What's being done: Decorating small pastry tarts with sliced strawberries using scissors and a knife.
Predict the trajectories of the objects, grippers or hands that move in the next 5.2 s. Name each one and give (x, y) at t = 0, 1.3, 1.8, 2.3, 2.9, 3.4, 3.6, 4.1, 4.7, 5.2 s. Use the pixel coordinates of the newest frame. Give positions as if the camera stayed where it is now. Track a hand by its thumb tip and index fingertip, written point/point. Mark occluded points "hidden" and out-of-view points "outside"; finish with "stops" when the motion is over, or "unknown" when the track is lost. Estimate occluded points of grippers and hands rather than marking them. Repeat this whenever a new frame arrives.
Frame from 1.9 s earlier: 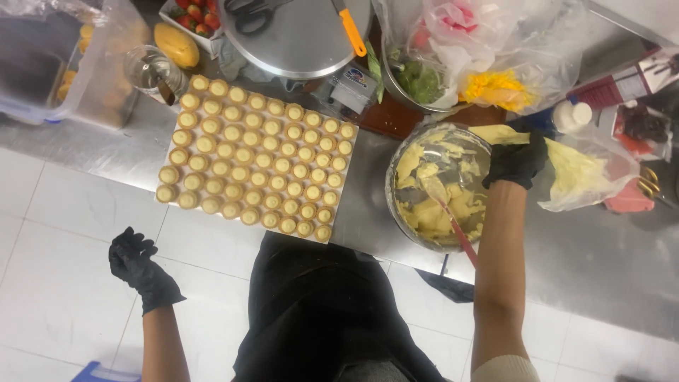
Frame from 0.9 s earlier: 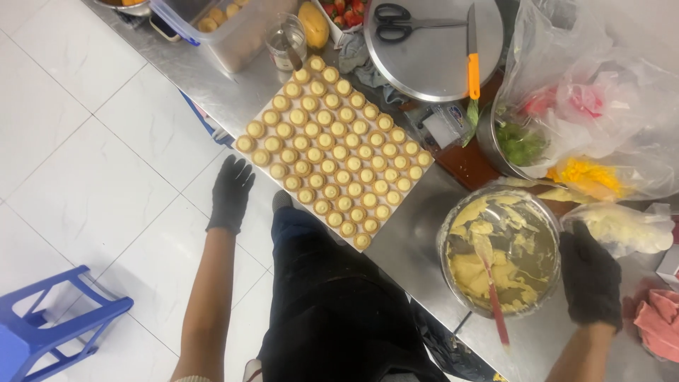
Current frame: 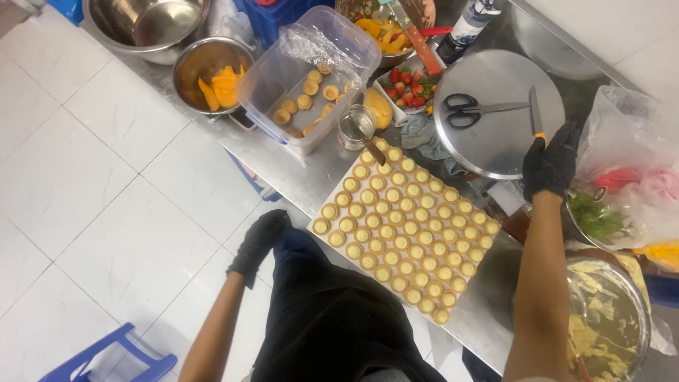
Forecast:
orange-handled knife: (537, 127) (401, 288) (403, 274) (407, 270) (407, 261) (363, 249) (370, 270) (403, 316) (381, 296) (387, 311)
white box of strawberries: (406, 89) (418, 52) (413, 62) (412, 70) (362, 98) (282, 171) (282, 161) (289, 161) (294, 162) (315, 159)
tray of small tarts: (405, 228) (405, 228) (405, 228) (405, 228) (405, 228) (405, 228) (405, 228) (405, 228) (397, 198) (404, 218)
left hand: (283, 222)/(284, 215) (413, 86)/(421, 82) (406, 97)/(410, 97) (396, 114)/(400, 103) (331, 152)/(331, 146) (258, 211)/(268, 202) (268, 204)/(270, 199) (283, 207)/(299, 197) (283, 206)/(296, 204) (308, 198)/(311, 198)
right hand: (543, 139)/(575, 125) (404, 278)/(390, 267) (405, 264)/(392, 253) (408, 262)/(395, 252) (401, 245)/(387, 238) (343, 245)/(337, 226) (355, 258)/(351, 253) (375, 282)/(382, 279) (381, 263)/(375, 263) (392, 281)/(380, 277)

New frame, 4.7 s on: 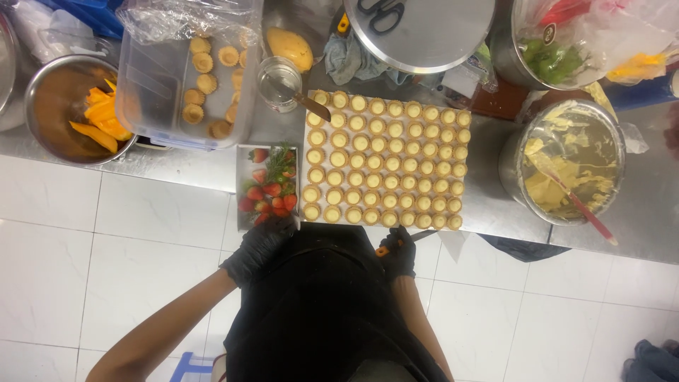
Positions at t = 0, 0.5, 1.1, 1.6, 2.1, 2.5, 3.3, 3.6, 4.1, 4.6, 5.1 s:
orange-handled knife: (405, 242) (414, 250) (423, 248) (403, 238) (311, 204) (314, 202) (395, 220) (407, 221) (363, 221) (317, 220) (317, 214)
white box of strawberries: (268, 187) (285, 168) (295, 170) stops
tray of small tarts: (385, 161) (399, 175) (415, 158) stops
small strawberry half: hidden hidden hidden hidden (263, 176) (281, 168) (342, 209) stops
strawberry, cut to a half: hidden hidden hidden hidden hidden hidden hidden hidden (324, 205) (297, 201) (293, 196)
left hand: (285, 237)/(296, 227) (302, 212)/(305, 210) (293, 182)/(294, 163) (296, 185)/(289, 167) (269, 186)/(270, 171) (288, 173)/(281, 167) (343, 210)/(337, 209) (343, 210)/(334, 211) (322, 192)/(335, 189) (300, 209)/(305, 191) (297, 204)/(302, 189)
right hand: (400, 228)/(394, 231) (416, 237)/(404, 240) (413, 233)/(416, 233) (403, 242)/(401, 219) (318, 212)/(313, 191) (319, 205)/(313, 190) (398, 226)/(383, 213) (409, 230)/(394, 217) (372, 231)/(364, 210) (329, 242)/(324, 206) (325, 235)/(319, 201)

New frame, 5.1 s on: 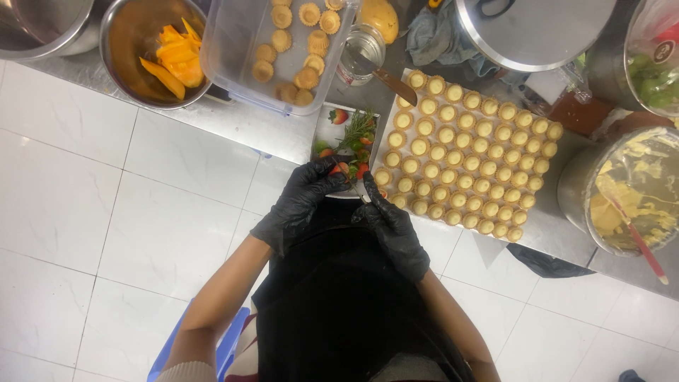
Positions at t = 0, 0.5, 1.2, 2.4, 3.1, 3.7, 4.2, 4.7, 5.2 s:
orange-handled knife: (359, 193) (357, 175) (357, 176) (389, 194) (430, 195) (414, 183) (450, 188) (430, 191) (431, 194)
strawberry, cut to a half: (338, 170) (344, 166) (338, 148) (380, 179) (398, 191) (369, 179) (439, 197) (427, 201) (427, 206)
left hand: (342, 179)/(348, 163) (344, 176)/(351, 153) (337, 155)/(342, 138) (373, 177)/(386, 163) (398, 205)/(405, 182) (359, 177)/(371, 154) (411, 200)/(421, 175) (318, 149)/(322, 133) (325, 153)/(331, 140)
right hand: (363, 216)/(363, 180) (365, 195)/(371, 153) (364, 200)/(369, 153) (409, 197)/(394, 185) (410, 199)/(410, 190) (402, 194)/(415, 186) (427, 203)/(425, 194) (420, 209)/(434, 200) (423, 203)/(433, 187)

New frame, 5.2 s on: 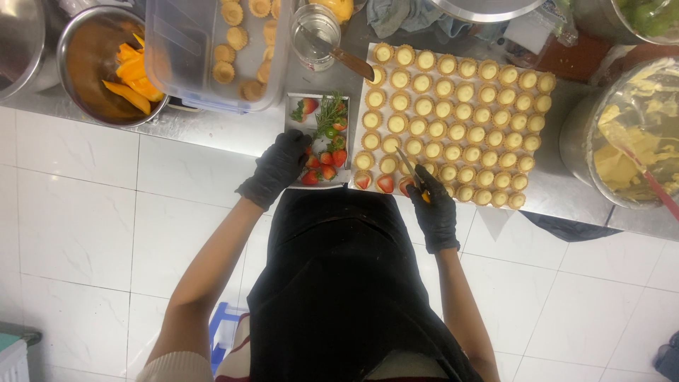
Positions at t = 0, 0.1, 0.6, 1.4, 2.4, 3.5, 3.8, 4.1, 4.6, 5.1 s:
orange-handled knife: (415, 177) (416, 173) (339, 182) (325, 164) (324, 173) (376, 185) (404, 203) (424, 212) (432, 181) (431, 217)
strawberry, cut to a half: hidden (306, 146) (322, 145) (306, 152) (309, 148) (362, 176) (381, 196) (384, 229) (381, 191) (407, 209)
strawberry half: hidden hidden hidden hidden hidden hidden hidden (400, 229) (429, 192) (430, 195)
left hand: (304, 154)/(308, 140) (305, 153)/(306, 140) (314, 149)/(326, 128) (311, 163)/(308, 141) (302, 157)/(307, 137) (347, 176)/(357, 159) (376, 201)/(385, 190) (385, 231)/(407, 209) (385, 193)/(388, 174) (410, 218)/(413, 176)
right hand: (408, 187)/(416, 169) (406, 186)/(418, 166) (345, 192)/(343, 152) (335, 186)/(337, 147) (329, 191)/(333, 150) (388, 176)/(364, 162) (383, 208)/(385, 187) (406, 231)/(404, 219) (429, 193)/(434, 194) (414, 220)/(415, 199)

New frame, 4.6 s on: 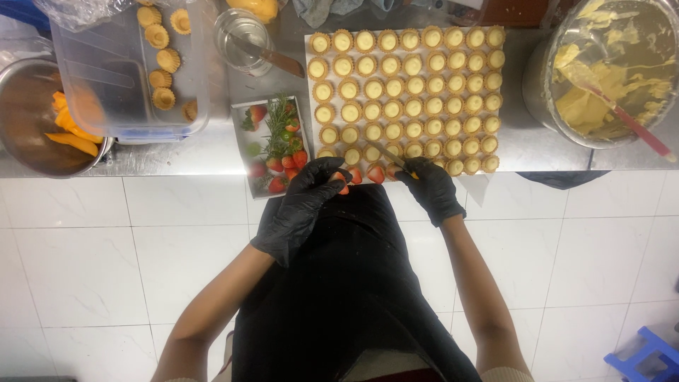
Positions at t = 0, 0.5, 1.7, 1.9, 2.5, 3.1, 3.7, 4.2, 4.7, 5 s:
orange-handled knife: (398, 161) (395, 199) (394, 175) (358, 191) (294, 179) (294, 171) (291, 167) (276, 179) (330, 182) (368, 185)
strawberry, cut to a half: (341, 183) (374, 195) (426, 171) stops
strawberry, cut to a half: hidden hidden hidden (260, 156) (223, 179) (217, 176) (203, 168) (210, 163) (287, 171) (361, 178)
left hand: (340, 184)/(342, 165) (376, 203)/(372, 160) (283, 164)/(273, 146) (283, 162)/(277, 140) (276, 180)/(279, 162) (254, 172)/(264, 151) (236, 160)/(255, 146) (261, 163)/(264, 147) (318, 179)/(320, 154) (356, 180)/(366, 163)
right hand: (396, 174)/(403, 173) (379, 205)/(376, 183) (389, 184)/(397, 163) (351, 200)/(349, 170) (310, 196)/(298, 160) (295, 182)/(285, 151) (290, 159)/(281, 140) (282, 192)/(280, 148) (325, 191)/(334, 151) (375, 199)/(378, 165)

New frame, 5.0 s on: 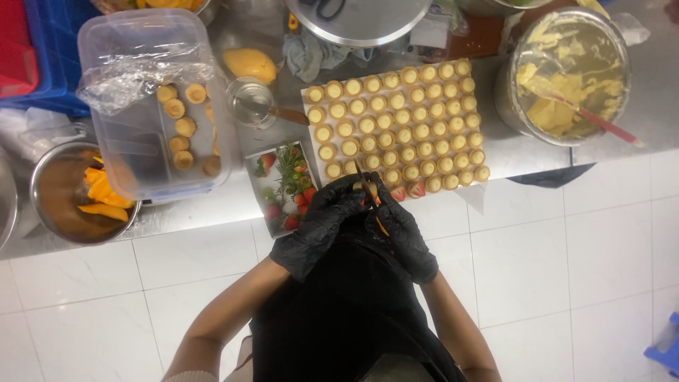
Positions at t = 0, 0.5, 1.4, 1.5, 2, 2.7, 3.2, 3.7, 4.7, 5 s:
orange-handled knife: (371, 199) (443, 225) (469, 173) (464, 195) (481, 151) (464, 171) (413, 182) (324, 194) (324, 202) (326, 200)
strawberry, cut to a half: (366, 189) (428, 208) (446, 184) (469, 184) (497, 157) (465, 178) stops
strawberry half: hidden (418, 217) (452, 162) (456, 174) stops
red strawberry with leaves: hidden hidden (293, 132) (293, 132) (293, 132) (281, 140) (289, 155) (303, 187) (291, 206) (299, 209)
left hand: (360, 196)/(367, 180) (417, 226)/(426, 210) (425, 197)/(418, 178) (441, 200)/(436, 177) (424, 187)/(421, 166) (281, 151)/(274, 129) (296, 159)/(288, 146) (316, 193)/(311, 170) (308, 207)/(300, 185) (314, 211)/(309, 187)
right hand: (380, 211)/(378, 180) (421, 225)/(423, 204) (453, 177)/(452, 163) (448, 202)/(442, 189) (478, 163)/(477, 155) (461, 180)/(463, 162) (411, 192)/(408, 170) (344, 209)/(330, 173) (343, 213)/(324, 180) (339, 217)/(313, 188)

